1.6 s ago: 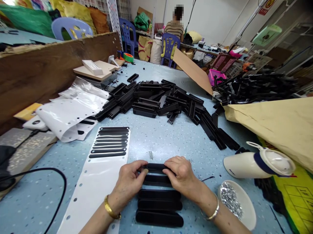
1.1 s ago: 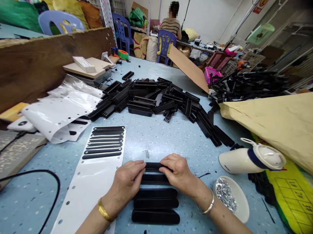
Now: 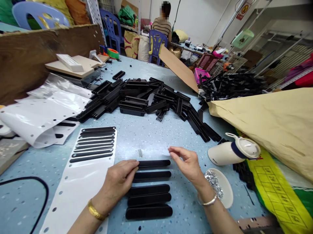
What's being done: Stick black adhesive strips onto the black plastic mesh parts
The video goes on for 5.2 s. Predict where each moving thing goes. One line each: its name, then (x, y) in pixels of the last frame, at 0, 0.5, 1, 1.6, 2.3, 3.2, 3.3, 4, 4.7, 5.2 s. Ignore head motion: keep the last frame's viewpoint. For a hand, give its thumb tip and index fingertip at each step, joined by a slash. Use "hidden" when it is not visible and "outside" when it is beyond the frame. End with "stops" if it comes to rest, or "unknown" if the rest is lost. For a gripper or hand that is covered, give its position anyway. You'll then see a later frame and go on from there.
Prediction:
thin black pick tool: (194, 169) (194, 169) (194, 169) (190, 170) (172, 165) (164, 160) (164, 160) (164, 161) (164, 162) (175, 153)
left hand: (136, 168)/(141, 165) (144, 165)/(146, 156) (148, 165)/(152, 165) (140, 165)/(145, 163) (156, 167)/(158, 167) (155, 167)/(158, 168) stops
right hand: (170, 154)/(168, 150) (167, 167)/(165, 158) (163, 166)/(163, 164) (196, 166)/(191, 168) (176, 165)/(172, 168) (169, 161)/(166, 164) (168, 159)/(163, 163) (166, 163)/(163, 165) (166, 162)/(165, 165) (172, 162)/(170, 162)

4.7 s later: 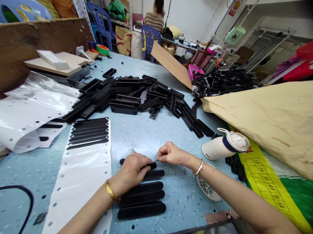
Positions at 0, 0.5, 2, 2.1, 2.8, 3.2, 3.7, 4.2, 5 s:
black plastic mesh part: (138, 164) (138, 163) (141, 163) (141, 163) (141, 163) (139, 163) (143, 172) (138, 175) (140, 178)
black plastic mesh part: (144, 175) (144, 175) (144, 175) (144, 175) (144, 175) (144, 175) (142, 182) (141, 185) (140, 191)
black plastic mesh part: (141, 188) (141, 188) (141, 188) (141, 188) (141, 188) (141, 188) (141, 191) (140, 197) (139, 206)
black plastic mesh part: (141, 198) (141, 198) (141, 198) (141, 198) (141, 198) (141, 198) (140, 199) (140, 201) (139, 206)
black plastic mesh part: (141, 210) (141, 210) (141, 210) (141, 210) (141, 210) (141, 210) (141, 210) (140, 214) (138, 222)
thin black pick tool: (157, 161) (168, 151) hidden hidden hidden (172, 153) stops
left hand: (150, 166)/(155, 166) (149, 166)/(153, 168) (129, 164)/(134, 162) (129, 164)/(134, 162) (130, 164)/(134, 162) (128, 165)/(134, 162) (145, 167)/(142, 170) (134, 181)/(145, 169) (126, 186)/(128, 166)
right hand: (160, 160)/(159, 163) (165, 160)/(164, 160) (156, 159)/(158, 161) (156, 159)/(158, 161) (155, 159)/(160, 162) (152, 156)/(155, 158) (154, 166)/(154, 168) (149, 177)/(148, 170) (154, 182)/(156, 166)

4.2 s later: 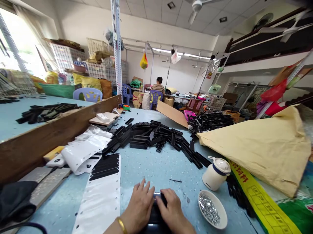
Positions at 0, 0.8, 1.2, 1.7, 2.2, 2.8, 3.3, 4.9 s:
black plastic mesh part: (151, 196) (152, 200) (154, 202) (154, 203) (154, 177) stops
black plastic mesh part: (153, 204) (152, 208) (153, 211) (154, 214) (155, 193) (157, 194) stops
black plastic mesh part: (152, 211) (152, 216) (153, 218) (152, 201) (152, 187) stops
black plastic mesh part: (152, 219) (151, 225) (152, 227) (153, 218) (154, 211) (153, 203) (153, 197) (153, 197)
black plastic mesh part: (152, 228) (151, 233) outside (155, 224) (150, 225) (151, 217) (153, 207) (160, 233)
left hand: (147, 201)/(155, 191) (142, 201)/(143, 188) (125, 233)/(144, 195) (138, 210)/(138, 209) (140, 217)/(139, 209) (137, 218)/(140, 212) (143, 203)/(142, 208) (152, 206)/(160, 194)
right hand: (159, 197)/(158, 193) (163, 204)/(164, 192) outside/(166, 204) (169, 206)/(168, 216) (165, 183)/(168, 203) (161, 197)/(168, 209) (169, 208)/(170, 201) unknown

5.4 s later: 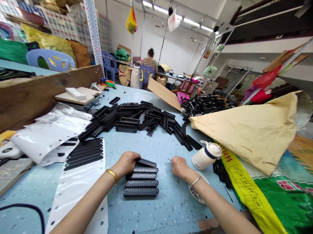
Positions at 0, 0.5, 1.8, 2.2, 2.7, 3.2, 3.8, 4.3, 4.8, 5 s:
black plastic mesh part: (144, 162) (147, 178) stops
black plastic mesh part: (141, 192) (141, 192) (141, 192) (141, 192) (141, 192) (141, 192) (141, 192) (141, 192) (141, 218) (143, 216)
white backing sheet with black strips: (81, 189) (81, 189) outside outside outside outside outside outside outside outside
thin black pick tool: (171, 161) hidden (185, 171) stops
black adhesive strip: (83, 164) (83, 164) (83, 164) (83, 164) outside outside (160, 214) (163, 209) (162, 218) (146, 222)
left hand: (134, 162)/(142, 162) (132, 161)/(136, 158) outside/(87, 226) outside outside outside outside (119, 218)/(115, 222) (122, 222)/(126, 220) (122, 224)/(128, 215)

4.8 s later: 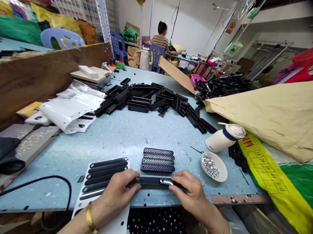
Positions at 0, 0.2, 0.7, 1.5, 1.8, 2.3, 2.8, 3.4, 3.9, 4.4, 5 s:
black plastic mesh part: (154, 182) (157, 181) (156, 181) (155, 180) (150, 181) (153, 181) (154, 180) (155, 180) (155, 180) (158, 181) (163, 180)
black adhesive strip: (174, 186) (158, 186) (155, 179) (154, 179) (150, 179) (153, 178) (155, 178) (155, 178) (155, 178) (158, 179) (164, 179)
left hand: (138, 183)/(141, 182) (138, 184)/(142, 178) (138, 183)/(144, 179) (139, 182)/(144, 176) (137, 183)/(146, 179) (133, 184)/(145, 178) (134, 185)/(144, 179) (134, 184)/(145, 178) (136, 181)/(146, 177) (138, 183)/(146, 178) (160, 184)/(169, 178)
right hand: (172, 184)/(169, 180) (166, 185)/(163, 180) (153, 182)/(148, 181) (152, 182)/(147, 182) (151, 182)/(149, 182) (164, 181)/(160, 178) (168, 183)/(164, 179) (169, 184)/(166, 178) (170, 182)/(168, 176) (174, 187)/(173, 173) (174, 184)/(170, 176)

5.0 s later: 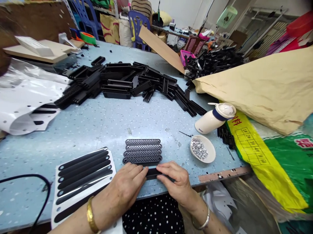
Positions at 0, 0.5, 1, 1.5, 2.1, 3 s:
black plastic mesh part: (148, 174) (148, 174) (148, 174) (149, 175) (146, 175) (135, 183)
white backing sheet with black strips: (87, 208) (87, 208) (87, 208) (87, 208) (87, 208) (75, 227)
black adhesive strip: (148, 172) (148, 172) (148, 172) (149, 173) (146, 173) (135, 181)
left hand: (143, 179)/(153, 171) (139, 180)/(153, 172) (140, 180)/(155, 171) (140, 180)/(155, 173) (140, 179)/(149, 173) outside
right hand: (159, 175)/(155, 169) (162, 175)/(154, 170) (161, 176)/(156, 170) (160, 176)/(156, 176) (156, 177)/(151, 174) (79, 229)/(61, 229)

